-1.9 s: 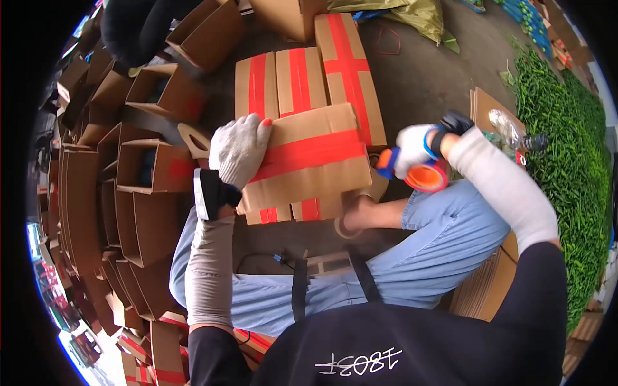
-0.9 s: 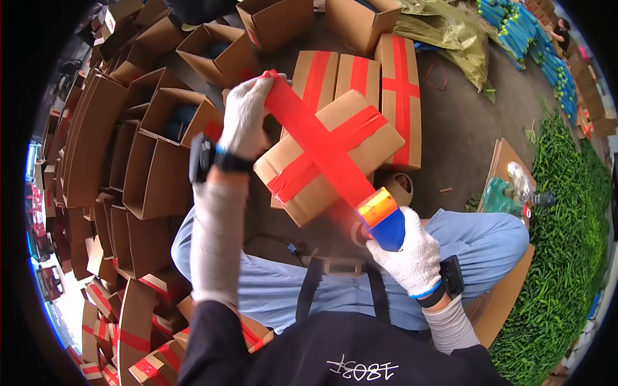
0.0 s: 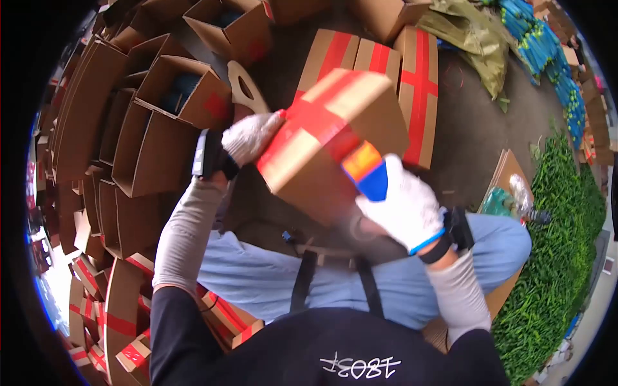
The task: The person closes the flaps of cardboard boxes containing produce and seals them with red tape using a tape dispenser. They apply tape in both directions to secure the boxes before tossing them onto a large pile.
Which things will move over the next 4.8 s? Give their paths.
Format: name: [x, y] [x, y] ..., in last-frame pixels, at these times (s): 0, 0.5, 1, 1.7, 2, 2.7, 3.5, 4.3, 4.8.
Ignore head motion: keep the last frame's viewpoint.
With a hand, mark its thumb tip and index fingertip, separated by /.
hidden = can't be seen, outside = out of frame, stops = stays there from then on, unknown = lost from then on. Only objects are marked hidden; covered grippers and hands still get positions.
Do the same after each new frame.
blue and orange dispenser with red tape: [366, 172] [333, 133] [397, 216] [359, 141] [363, 189] [345, 170] [451, 86] [90, 291] [322, 171]
cardboard box with red tape: [333, 143] [336, 132] [363, 165] [328, 121] [315, 109] [306, 104] [295, 109] [194, 375] hidden
left hand: [282, 116]/[280, 132] [294, 103]/[289, 89] [349, 129]/[338, 125] [280, 79]/[285, 72] [262, 67]/[268, 62] [254, 66]/[257, 60] [244, 79]/[251, 74] [204, 293]/[212, 284] [177, 125]/[161, 114]
right hand: [367, 198]/[387, 165] [342, 165]/[361, 137] [389, 226]/[409, 210] [355, 172]/[377, 145] [364, 207]/[380, 192] [328, 167]/[339, 165] [446, 77]/[442, 69] [141, 358]/[113, 324] [321, 217]/[330, 135]

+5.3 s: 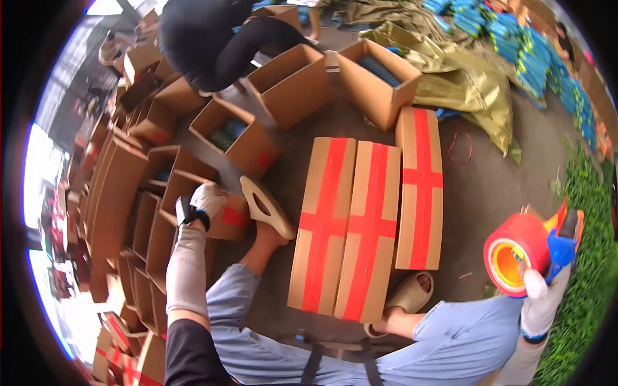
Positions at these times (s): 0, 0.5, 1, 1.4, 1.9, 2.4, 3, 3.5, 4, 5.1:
blue and orange dispenser with red tape: [536, 249] [505, 295] [498, 271] [463, 273] [442, 293] [413, 289] [391, 291] [407, 317] [361, 300] [407, 292]
cardboard produce box: [208, 205] [209, 209] [210, 218] [353, 279] [365, 290] [346, 308] [346, 301] [345, 307] [324, 315] [350, 297]
left hand: [223, 198]/[222, 193] [224, 218]/[208, 207] [181, 214]/[184, 202] [422, 306]/[414, 297] [305, 305]/[287, 302] [340, 354]/[323, 332] [361, 320]/[365, 295] [346, 282]/[325, 248] [319, 311]/[335, 289] [323, 281]/[303, 255]
right hand: [530, 274]/[555, 229] [489, 322]/[524, 272] [485, 299]/[522, 254] [456, 291]/[476, 257] [440, 306]/[456, 270] [410, 306]/[427, 268] [394, 312]/[406, 274] [403, 337]/[409, 302] [370, 322]/[360, 285] [425, 315]/[418, 284]

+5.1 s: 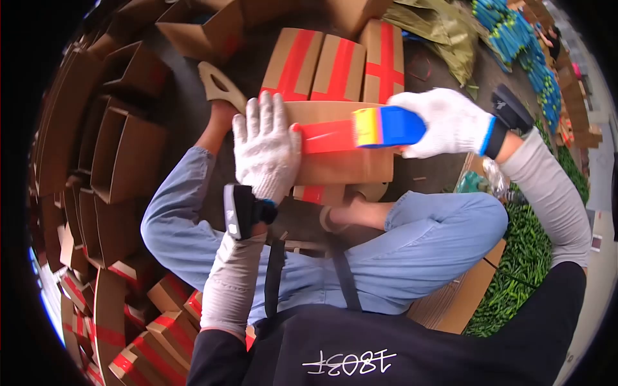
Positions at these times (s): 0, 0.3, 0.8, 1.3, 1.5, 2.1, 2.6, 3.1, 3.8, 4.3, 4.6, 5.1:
blue and orange dispenser with red tape: [388, 127] [403, 147] [389, 181] [402, 175] [382, 198] [363, 188] [332, 154] [309, 113] [298, 135] [373, 134] [369, 96] hidden
cardboard produce box: [323, 143] [340, 141] [318, 142] [311, 148] [311, 148] [319, 148] [275, 117] [285, 114] [267, 87] [261, 116] [302, 116] [142, 348]
left hand: [293, 126]/[275, 95] [309, 128]/[294, 93] [262, 115]/[261, 113] [323, 164]/[344, 148] [350, 163]/[365, 162] [296, 115]/[305, 116] [244, 103]/[252, 82] [252, 96]/[259, 79] [225, 66]/[237, 51] [233, 109]/[240, 102] [254, 119]/[260, 120] [167, 210]/[183, 188]
right hand: [410, 154]/[398, 121] [417, 162]/[407, 139] [390, 199]/[397, 174] [377, 202]/[419, 154] [358, 222]/[399, 175] [346, 201]/[371, 176] [330, 183]/[351, 151] [308, 141]/[334, 112] [301, 155]/[314, 140] [362, 119]/[363, 105] [357, 95]/[359, 83] unknown

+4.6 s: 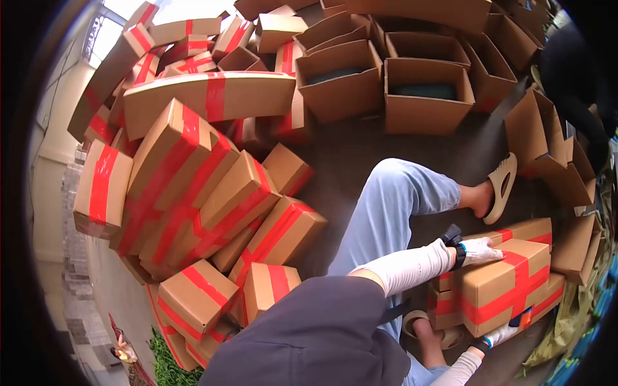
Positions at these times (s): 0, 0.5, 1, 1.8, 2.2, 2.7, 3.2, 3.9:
blue and orange dispenser with red tape: [519, 319] [563, 254] [508, 380] [507, 378] [521, 374] [536, 342] [510, 367] [532, 332]
cardboard produce box: [504, 285] [322, 261] hidden hidden hidden hidden hidden hidden
cardboard produce box: [427, 96] [427, 96] [436, 97] [538, 292] [523, 327] [522, 324] [513, 328] [513, 314]
left hand: [502, 254]/[493, 248] [453, 227]/[465, 231] [423, 109]/[423, 93] [513, 310]/[517, 306] [532, 290]/[530, 285] [503, 334]/[518, 313] [513, 330]/[537, 315] [535, 306]/[532, 311]
right hand: [521, 313]/[525, 306] [432, 343]/[557, 268] [510, 377]/[523, 376] [502, 380]/[517, 378] [517, 380]/[533, 372] [522, 352]/[544, 342] [496, 374]/[525, 361] [518, 344]/[541, 324]

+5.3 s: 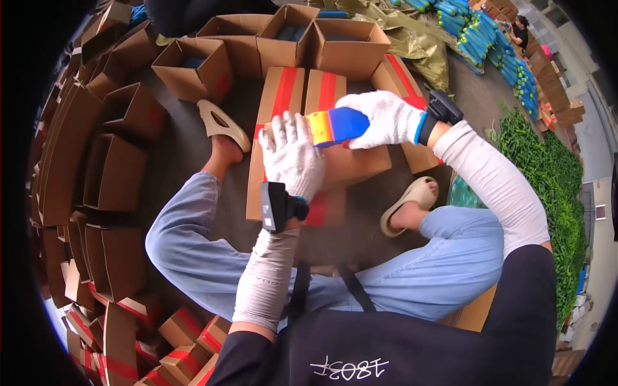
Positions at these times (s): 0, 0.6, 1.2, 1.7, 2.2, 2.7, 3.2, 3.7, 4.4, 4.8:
blue and orange dispenser with red tape: [337, 126] [385, 148] [397, 185] [380, 204] [375, 203] [369, 214] [347, 219] [322, 148] [362, 211] [304, 105]
cardboard produce box: [328, 154] [349, 141] [329, 149] [327, 149] [327, 149] [327, 149] [324, 165] [316, 143] [323, 155] [300, 136]
left hand: [308, 143]/[295, 115] [315, 146]/[298, 114] [283, 128]/[273, 127] [332, 185]/[349, 177] [362, 164]/[365, 166] [329, 76]/[328, 85] [310, 135]/[310, 146] [277, 125]/[280, 110] [292, 139]/[305, 129] [273, 116]/[280, 91]
right hand: [353, 146]/[340, 114] [405, 157]/[395, 141] [399, 192]/[396, 178] [358, 218]/[396, 187] [357, 221]/[392, 191] [353, 229]/[381, 205] [336, 234]/[362, 220] [323, 169]/[343, 150] [349, 224]/[370, 197] [291, 108]/[310, 101]

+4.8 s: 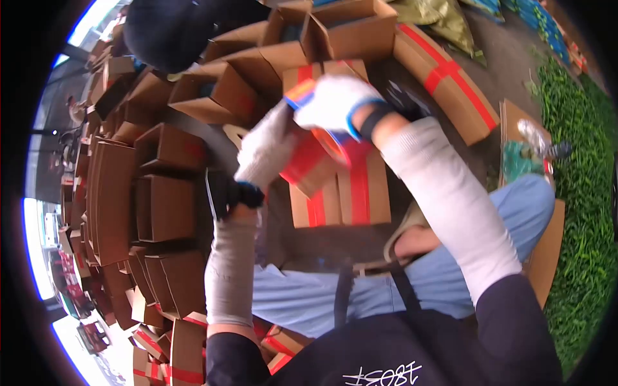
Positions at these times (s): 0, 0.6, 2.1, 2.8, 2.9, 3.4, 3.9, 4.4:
blue and orange dispenser with red tape: [314, 111] [356, 171] hidden [431, 72] [438, 69] [450, 84] [465, 95] [421, 113]
cardboard produce box: [314, 150] [317, 124] outside hidden hidden hidden hidden hidden
cardboard produce box: [353, 29] [353, 29] [353, 29] [353, 29] [351, 24] [358, 26] [321, 149] [335, 155]
left hand: [288, 129]/[289, 101] [271, 101]/[270, 83] [248, 317]/[241, 295] [307, 43]/[297, 34] [336, 29]/[333, 22] [355, 20]/[358, 18] [324, 183]/[324, 179] [296, 180]/[291, 176]
right hand: [299, 120]/[321, 104] [360, 188]/[375, 173] outside/[174, 366] [434, 87]/[438, 58] [440, 97]/[448, 67] [453, 105]/[451, 70] [476, 108]/[469, 78] [433, 117]/[427, 92]

